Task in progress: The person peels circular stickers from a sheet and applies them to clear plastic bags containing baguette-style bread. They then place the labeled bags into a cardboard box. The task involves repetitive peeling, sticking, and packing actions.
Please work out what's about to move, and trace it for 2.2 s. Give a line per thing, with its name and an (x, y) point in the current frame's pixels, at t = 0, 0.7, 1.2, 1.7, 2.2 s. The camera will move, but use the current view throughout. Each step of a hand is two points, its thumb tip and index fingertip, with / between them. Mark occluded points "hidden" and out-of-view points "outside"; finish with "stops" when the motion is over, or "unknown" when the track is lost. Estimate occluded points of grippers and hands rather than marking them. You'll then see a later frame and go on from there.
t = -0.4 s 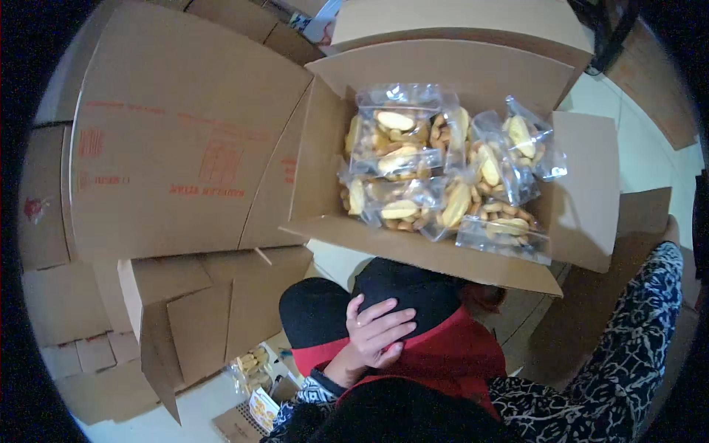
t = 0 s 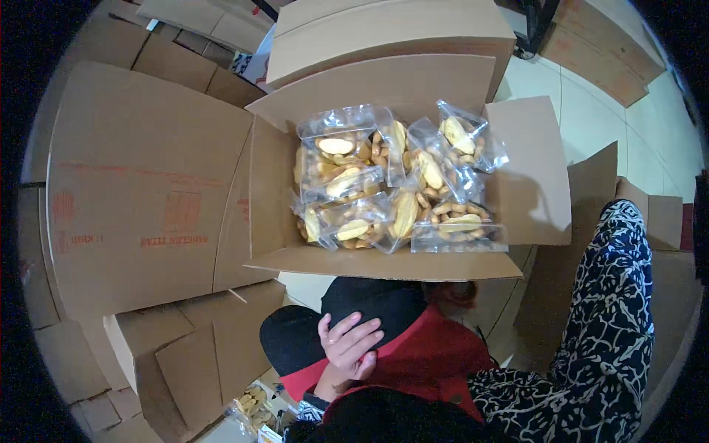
brown cardboard box with raised flaps: (571, 271) (571, 271) (628, 295) (624, 324) (629, 311)
left hand: (374, 350)/(380, 333) (386, 340)/(396, 326) (379, 343)/(389, 329) (424, 347)/(433, 336) (561, 396)/(598, 382)

